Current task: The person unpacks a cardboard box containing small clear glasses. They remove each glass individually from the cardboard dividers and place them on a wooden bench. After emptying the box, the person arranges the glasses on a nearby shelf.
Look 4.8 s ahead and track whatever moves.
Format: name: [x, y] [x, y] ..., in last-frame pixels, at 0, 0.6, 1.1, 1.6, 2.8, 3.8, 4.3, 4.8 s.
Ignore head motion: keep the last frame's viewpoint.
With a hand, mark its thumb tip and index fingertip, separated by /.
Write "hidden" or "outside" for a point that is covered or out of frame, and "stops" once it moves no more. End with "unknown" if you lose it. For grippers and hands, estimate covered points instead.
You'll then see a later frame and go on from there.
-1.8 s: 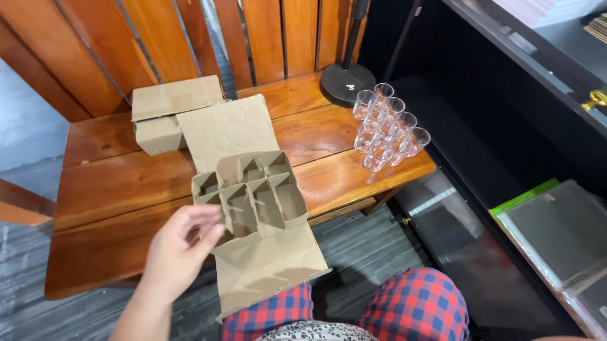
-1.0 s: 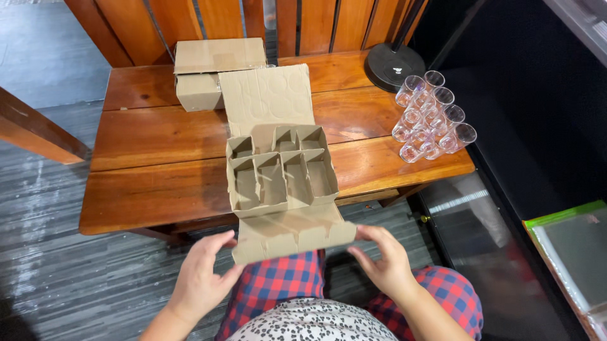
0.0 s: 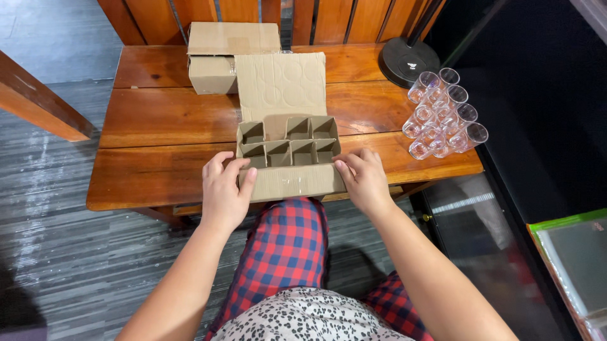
cardboard box with dividers: [287, 154] [291, 152] [292, 150] [288, 157] [309, 153] [321, 151] [386, 116] [509, 71]
left hand: [254, 171]/[246, 164] [234, 141]/[234, 134] [235, 77]/[242, 84] [245, 111]/[240, 118] [271, 158]/[255, 155] [302, 200]/[281, 164] [350, 165]/[338, 135] [455, 94]/[454, 65]
right hand: [338, 162]/[336, 160] [349, 157]/[348, 148] [345, 171]/[344, 168] [346, 173]/[340, 174] [337, 185]/[348, 171] [340, 205]/[353, 182] [398, 185]/[416, 172] [499, 142]/[522, 128]

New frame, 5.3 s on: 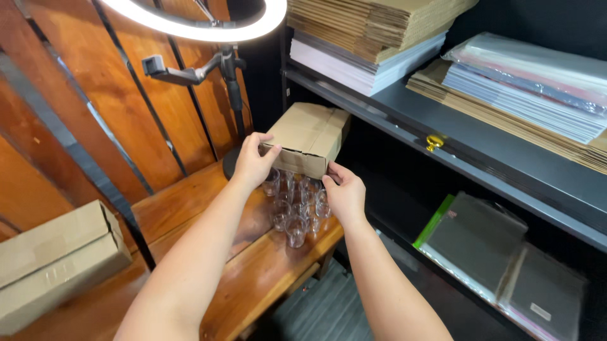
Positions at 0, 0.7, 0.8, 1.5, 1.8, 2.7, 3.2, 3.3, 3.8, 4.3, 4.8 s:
cardboard box with dividers: [306, 137] [317, 133] [317, 136] [321, 140] [324, 141] stops
small clear glass: [296, 234] [296, 234] [296, 234] [296, 234] [296, 234] [296, 234] [296, 234] [296, 234] [293, 234] [293, 240] [313, 208]
left hand: [280, 147]/[270, 138] [289, 135]/[288, 127] [291, 135]/[289, 128] [291, 145]/[291, 140] [295, 145]/[294, 139] [259, 198]/[249, 182] [278, 243]/[269, 232] [282, 244]/[272, 231] [289, 252]/[277, 233] [290, 256]/[282, 243] [312, 228]/[298, 213]
right hand: [324, 177]/[332, 162] [331, 169]/[328, 161] [333, 169]/[330, 163] [333, 172]/[329, 167] [335, 171]/[330, 167] [359, 208]/[364, 197] [300, 254]/[313, 237] [298, 255]/[312, 235] [291, 255]/[303, 234] [294, 258]/[294, 240] [310, 228]/[324, 205]

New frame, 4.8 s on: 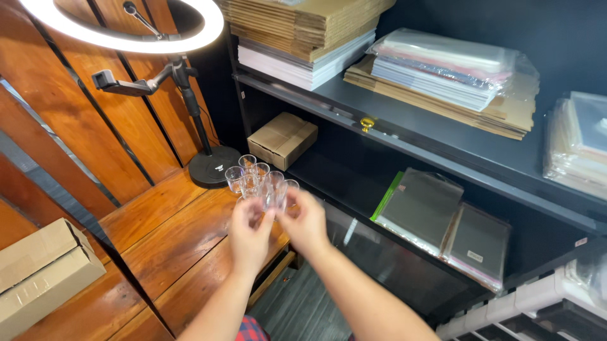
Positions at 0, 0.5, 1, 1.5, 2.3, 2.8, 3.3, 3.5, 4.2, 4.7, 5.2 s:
small clear glass: [275, 194] [337, 88] [348, 73] [345, 68] [348, 72] stops
small clear glass: [250, 209] [250, 209] [250, 209] [250, 209] [250, 209] [250, 209] [250, 210] [251, 212] [249, 223] [251, 230] [307, 152]
left hand: [275, 211]/[261, 199] [334, 111]/[323, 93] [346, 92]/[339, 75] [348, 90]/[337, 72] [312, 185]/[308, 171] [263, 231]/[258, 227] [247, 223]/[232, 204] [249, 225]/[237, 203] [255, 236]/[242, 221] [259, 243]/[246, 229] [314, 167]/[296, 154]
right hand: [273, 211]/[284, 190] [334, 106]/[351, 84] [345, 82]/[359, 67] [346, 81]/[358, 68] [323, 147]/[325, 133] [293, 219]/[295, 212] [247, 238]/[261, 214] [249, 240]/[260, 210] [255, 236]/[259, 214] [257, 241]/[262, 222] [310, 170]/[318, 151]

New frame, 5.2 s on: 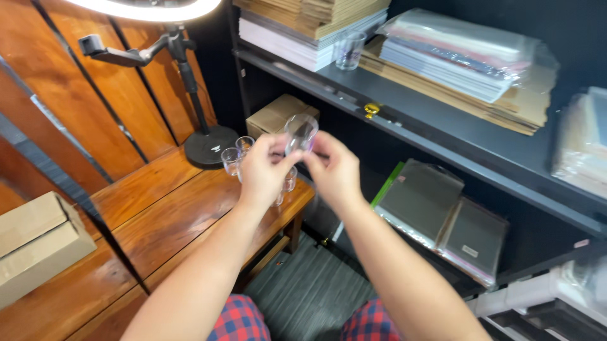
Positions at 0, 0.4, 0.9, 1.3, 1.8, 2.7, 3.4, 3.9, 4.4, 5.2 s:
small clear glass: [301, 134] [361, 68] [374, 57] [375, 58] [379, 55] [380, 60] stops
left hand: [306, 151]/[288, 136] [361, 85]/[345, 74] [375, 72]/[360, 62] [376, 72]/[360, 63] [376, 74]/[366, 61] [281, 183]/[278, 179] [268, 202]/[261, 194] [278, 205]/[267, 191] [278, 206]/[267, 192] [286, 206]/[268, 191]
right hand: [302, 153]/[311, 134] [364, 87]/[374, 71] [376, 73]/[386, 61] [376, 74]/[387, 60] [379, 70]/[393, 58] [330, 165]/[333, 152] [278, 205]/[287, 192] [277, 206]/[287, 190] [277, 207]/[286, 192] [284, 209]/[292, 192]

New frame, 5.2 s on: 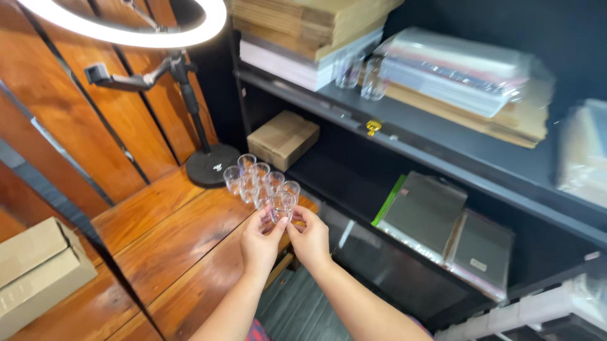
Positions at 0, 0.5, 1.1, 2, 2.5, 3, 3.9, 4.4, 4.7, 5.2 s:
small clear glass: [282, 207] [323, 113] [347, 78] [352, 75] [352, 80] stops
small clear glass: [290, 191] [290, 191] [290, 191] [290, 191] [290, 191] [290, 191] [290, 191] [289, 194] [291, 196] [301, 201]
left hand: [287, 220]/[270, 206] [327, 127]/[311, 118] [346, 92]/[333, 88] [347, 89]/[338, 85] [339, 117]/[330, 107] [280, 219]/[279, 215] [291, 216]/[282, 200] [291, 214]/[281, 198] [291, 214]/[283, 202] [300, 214]/[289, 202]
right hand: [286, 223]/[293, 206] [323, 133]/[335, 116] [349, 95]/[359, 84] [356, 90]/[367, 82] [380, 87]/[385, 81] [319, 193]/[322, 187] [294, 209]/[303, 196] [289, 208]/[295, 190] [292, 209]/[297, 193] [301, 215]/[309, 198]

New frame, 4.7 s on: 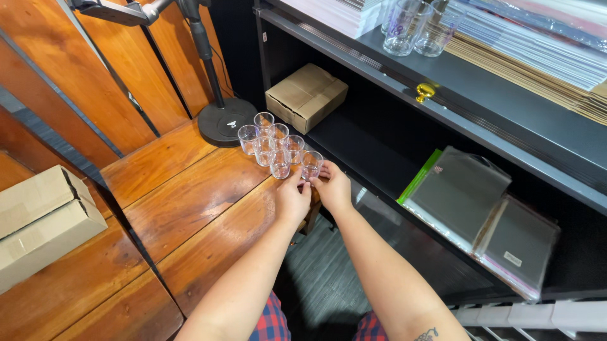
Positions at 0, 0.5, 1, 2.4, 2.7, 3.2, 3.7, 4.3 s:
small clear glass: [311, 166] [322, 174] [407, 110] [477, 45] [480, 47] stops
left hand: [309, 184]/[301, 170] [320, 188]/[308, 173] [390, 138]/[388, 108] [455, 70]/[454, 53] [458, 79]/[452, 53] [342, 199]/[342, 187] [284, 206]/[275, 195] [284, 182]/[267, 166]
right hand: [310, 179]/[317, 162] [321, 189]/[332, 170] [396, 135]/[423, 112] [467, 61]/[491, 50] [477, 66]/[506, 54] [363, 187]/[368, 176] [303, 214]/[311, 198] [284, 187]/[298, 162]

